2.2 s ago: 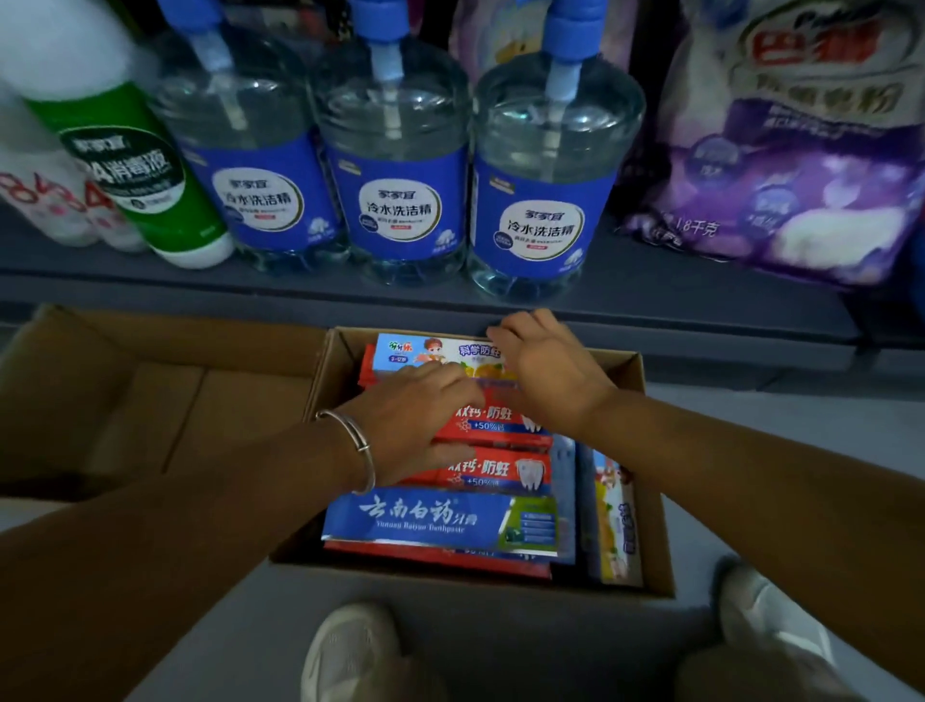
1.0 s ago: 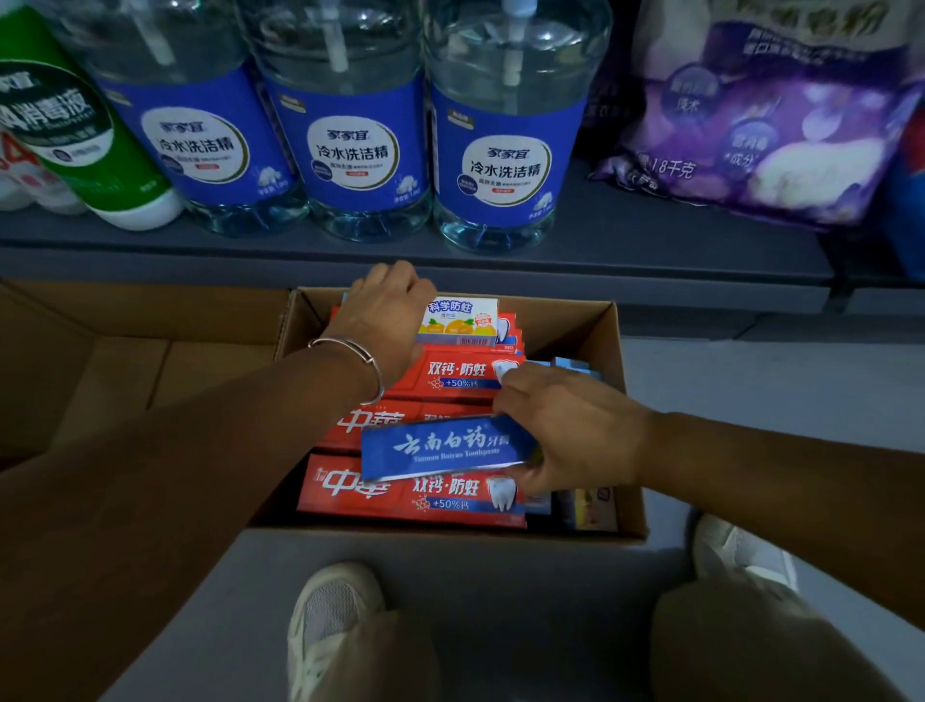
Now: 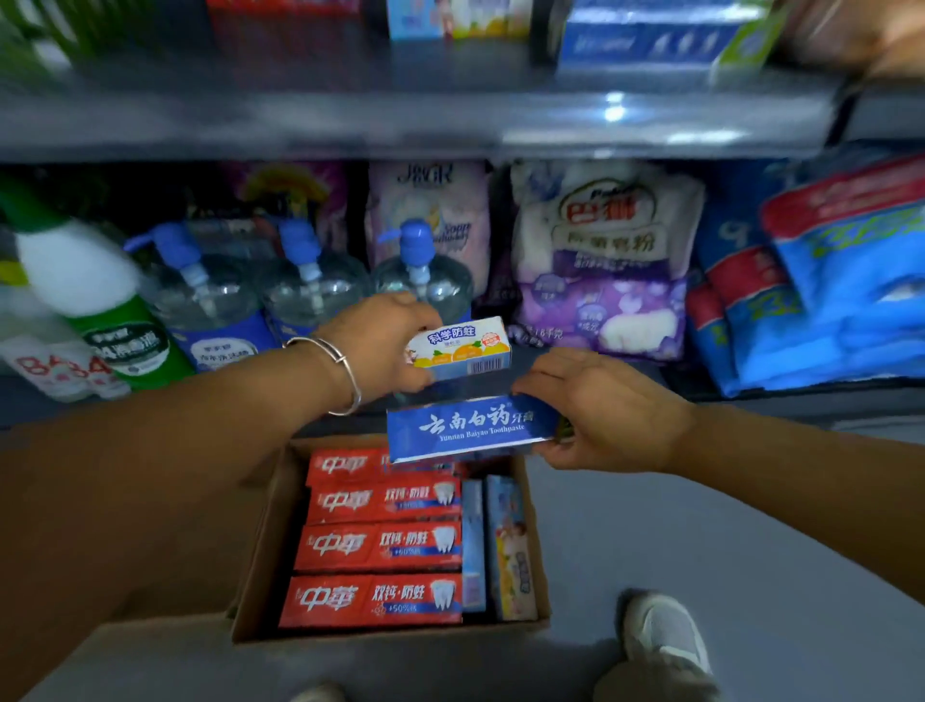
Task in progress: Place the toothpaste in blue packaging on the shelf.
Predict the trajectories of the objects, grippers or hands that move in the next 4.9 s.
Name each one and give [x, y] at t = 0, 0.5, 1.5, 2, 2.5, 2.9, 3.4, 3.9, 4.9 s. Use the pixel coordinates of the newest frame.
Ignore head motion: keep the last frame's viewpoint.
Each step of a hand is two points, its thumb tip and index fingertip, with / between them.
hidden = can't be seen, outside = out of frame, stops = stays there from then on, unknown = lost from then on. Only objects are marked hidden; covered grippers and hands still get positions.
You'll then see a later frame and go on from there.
light blue children's toothpaste box: [429, 353] [542, 40] outside outside outside [459, 29] [454, 35] [454, 38] [438, 6]
dark blue Yunnan Baiyao toothpaste box: [486, 427] [661, 147] [704, 52] [677, 56] stops
left hand: [436, 380]/[441, 329] [552, 49]/[553, 11] outside outside [449, 7]/outside [406, 31]/outside [394, 30]/outside [391, 22]/[378, 11] [395, 96]/[397, 78]
right hand: [535, 447]/[523, 403] [753, 193]/[726, 139] [735, 52]/[700, 7] outside outside [496, 6]/outside [500, 3]/outside [495, 2]/outside [462, 136]/[455, 116]

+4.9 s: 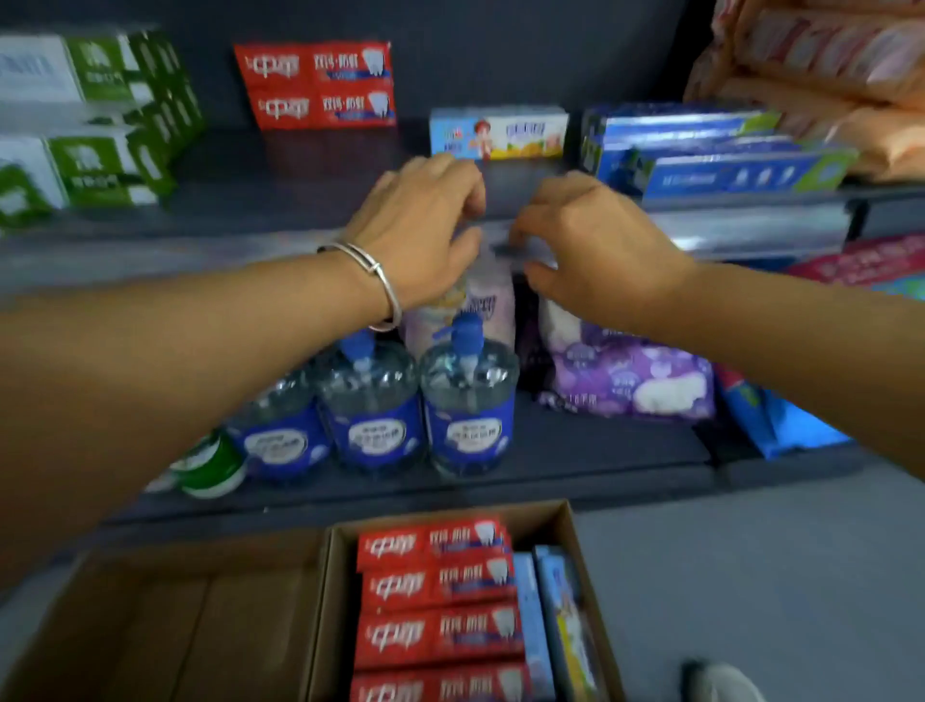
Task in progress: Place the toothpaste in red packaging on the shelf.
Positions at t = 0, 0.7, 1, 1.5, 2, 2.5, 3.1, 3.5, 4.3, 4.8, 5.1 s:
red Zhonghua toothpaste box: [438, 583] [438, 583] [438, 583] [465, 600] [448, 621] [473, 628] [465, 554] [321, 344] outside outside [274, 40]
red Zhonghua toothpaste box: [438, 633] [438, 633] [438, 633] [438, 633] [438, 633] [440, 631] [430, 579] [363, 466] [298, 102] [287, 105] [281, 127]
left hand: [478, 225]/[475, 206] [496, 570]/[508, 530] [482, 583]/[490, 539] [464, 590]/[473, 555] [446, 635]/[456, 597] [415, 637]/[441, 592] [415, 613]/[431, 547] [322, 498]/[373, 421] [274, 121]/[305, 58] [276, 120]/[291, 66] [267, 138]/[284, 91]
right hand: [536, 253]/[523, 232] [542, 576]/[536, 564] [510, 577]/[498, 538] [513, 592]/[496, 528] [503, 590]/[496, 530] [534, 588]/[538, 535] [527, 518]/[537, 481] [480, 355]/[476, 313] outside [338, 8]/outside [339, 65]/[322, 13]

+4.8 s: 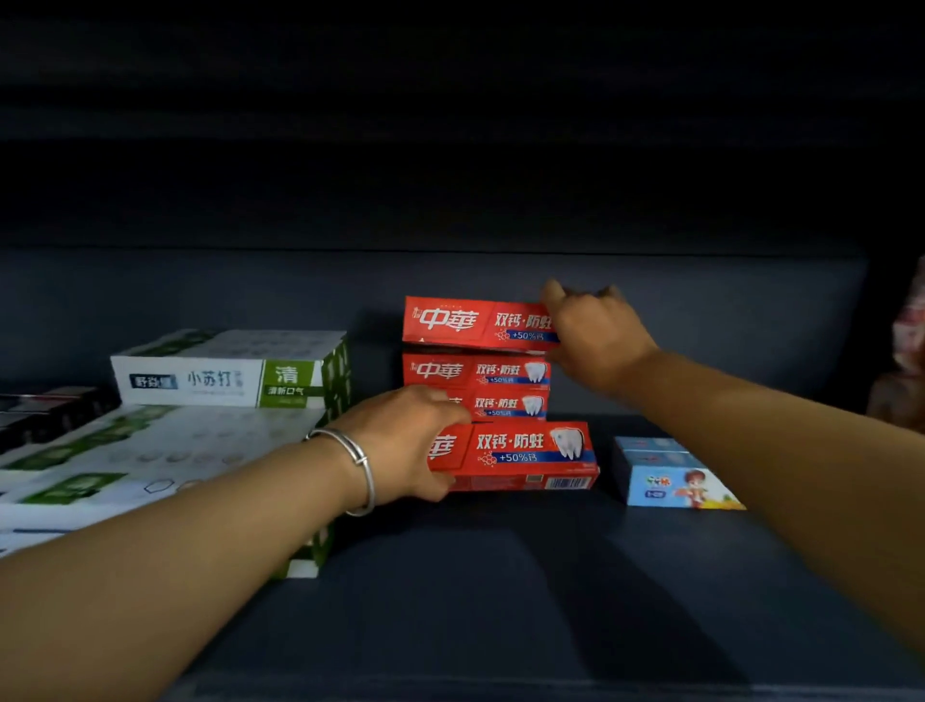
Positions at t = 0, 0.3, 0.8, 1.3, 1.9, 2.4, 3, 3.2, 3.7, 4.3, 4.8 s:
red Zhonghua toothpaste box: [491, 324] [471, 381] [485, 425] [476, 418] [478, 416] [476, 415] [470, 396] stops
red Zhonghua toothpaste box: [481, 456] [465, 471] [466, 478] [466, 474] [469, 475] [465, 474] [477, 435] [473, 427] [469, 426] [477, 430] [477, 430]
left hand: [470, 476]/[488, 412] [450, 487]/[471, 429] [451, 494]/[475, 436] [450, 491]/[467, 444] [451, 492]/[469, 444] [450, 489]/[469, 442] [444, 456]/[471, 426] [438, 465]/[467, 441] [429, 475]/[457, 447] [466, 490]/[477, 467] outside
right hand: [535, 354]/[544, 301] [519, 393]/[505, 347] [509, 407]/[499, 377] [496, 394]/[493, 380] [495, 394]/[496, 381] [488, 392]/[487, 378] [502, 436]/[478, 410] [497, 426]/[478, 402] [498, 415]/[488, 404] [524, 459]/[504, 432] outside

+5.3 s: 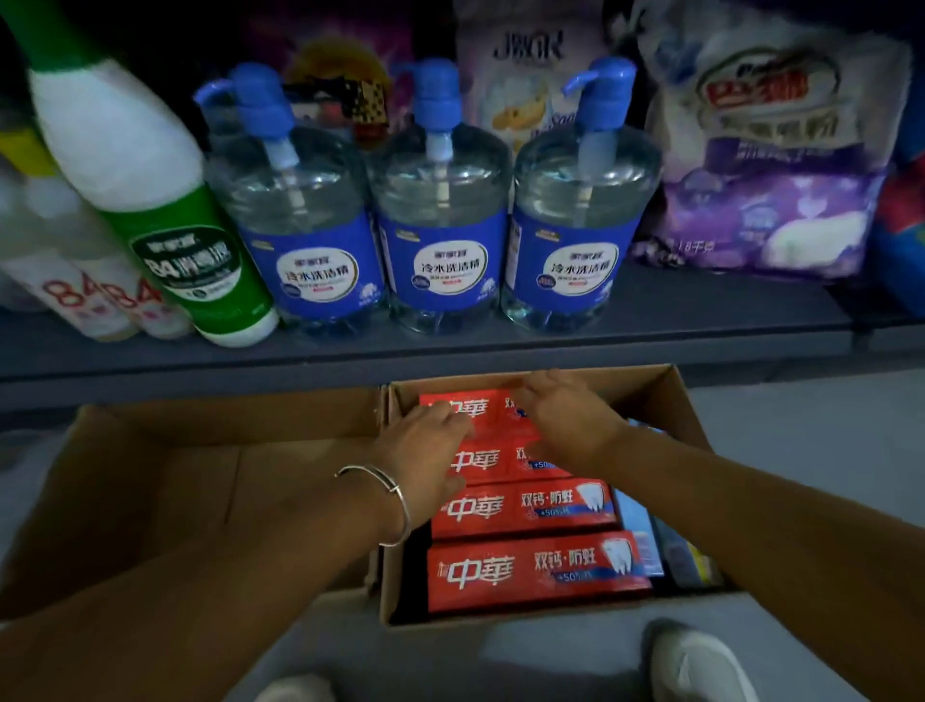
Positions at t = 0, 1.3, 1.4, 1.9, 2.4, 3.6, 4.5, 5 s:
red Zhonghua toothpaste box: [494, 411] [540, 275] [526, 162] hidden outside outside stops
red Zhonghua toothpaste box: [538, 569] [522, 421] [519, 357] hidden outside outside outside outside
left hand: [474, 467]/[483, 420] [487, 449]/[512, 384] [464, 395]/[488, 324] unknown
right hand: [524, 435]/[508, 392] [542, 312]/[563, 268] [540, 225]/[562, 166] unknown

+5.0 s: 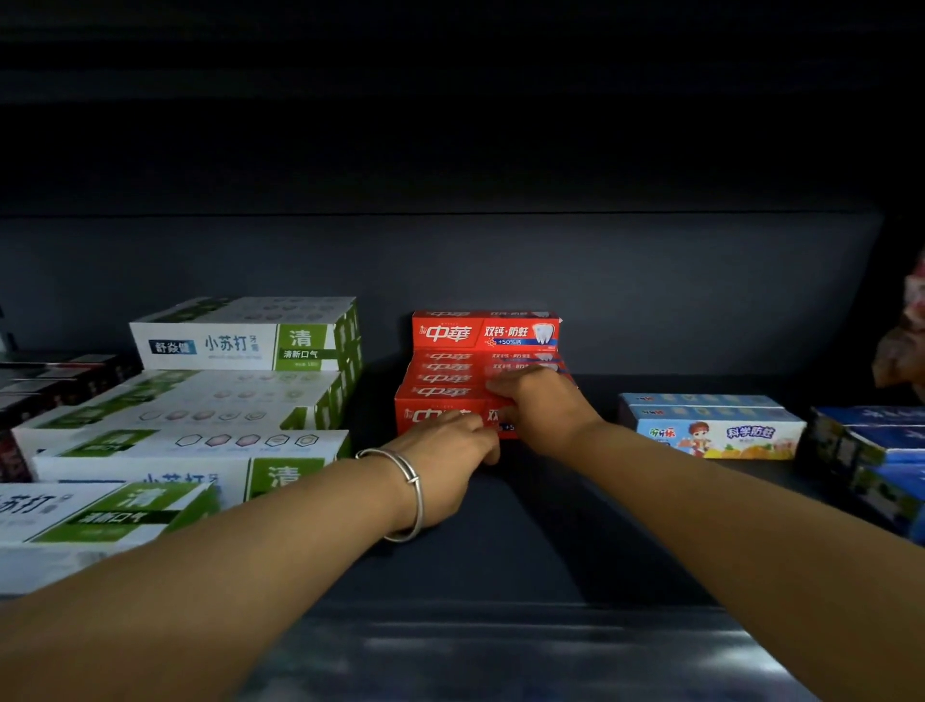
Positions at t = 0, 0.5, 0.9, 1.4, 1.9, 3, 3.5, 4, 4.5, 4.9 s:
red Zhonghua toothpaste box: hidden hidden outside outside outside outside outside outside [783, 680] [622, 335]
red Zhonghua toothpaste box: outside outside outside outside outside outside outside hidden hidden [665, 570]
left hand: [459, 459]/[503, 446] [525, 515]/[529, 482] outside outside outside outside outside outside outside/[591, 599] [523, 386]/[543, 339]
right hand: [504, 399]/[490, 385] [557, 461]/[533, 445] outside outside outside outside outside outside outside [670, 605]/[662, 525]

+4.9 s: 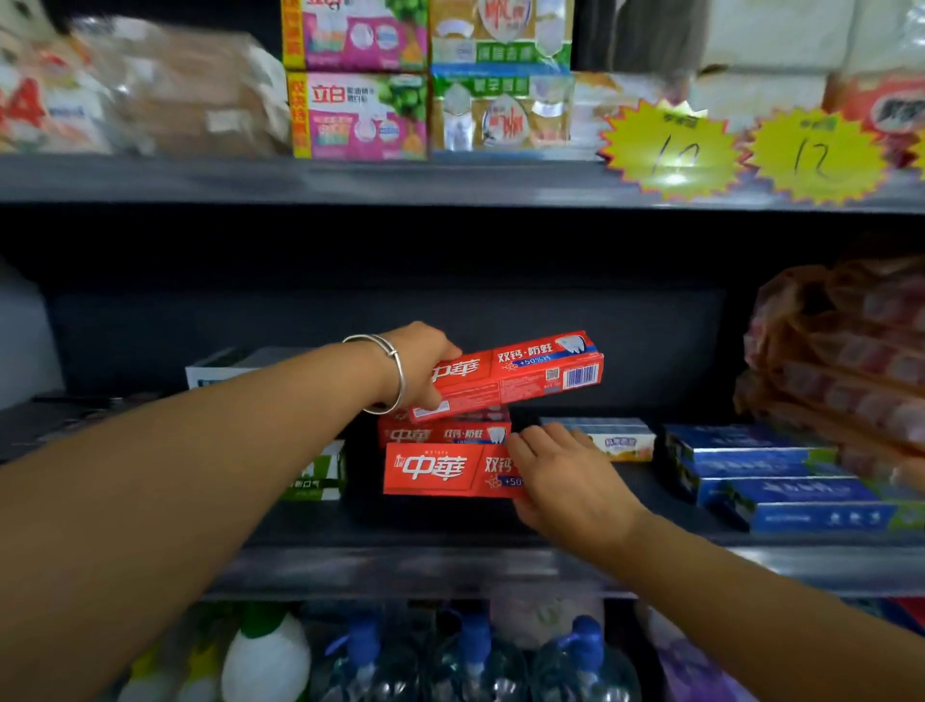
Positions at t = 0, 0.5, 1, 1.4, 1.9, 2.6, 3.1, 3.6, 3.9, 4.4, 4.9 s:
red Zhonghua toothpaste box: [499, 376] [474, 357] [462, 359] [459, 369] [442, 395] [443, 452] [440, 456] [438, 460] [438, 460] hidden hidden
red Zhonghua toothpaste box: [484, 470] [446, 436] [433, 433] [433, 433] [419, 429] [419, 429] [419, 429] hidden hidden hidden hidden
left hand: [447, 404]/[463, 379] [434, 377]/[446, 358] [425, 382]/[435, 364] [420, 389]/[432, 370] [400, 413]/[425, 372] [353, 417]/[376, 389] [359, 426]/[382, 401] [375, 444]/[393, 423] [468, 575]/[475, 543] outside outside
right hand: [529, 528]/[524, 482] [471, 450]/[446, 407] [449, 445]/[425, 413] [448, 445]/[425, 413] [451, 429]/[458, 380] [443, 473]/[436, 430] [442, 452]/[429, 419] [460, 462]/[448, 439] [522, 614]/[518, 605] outside outside

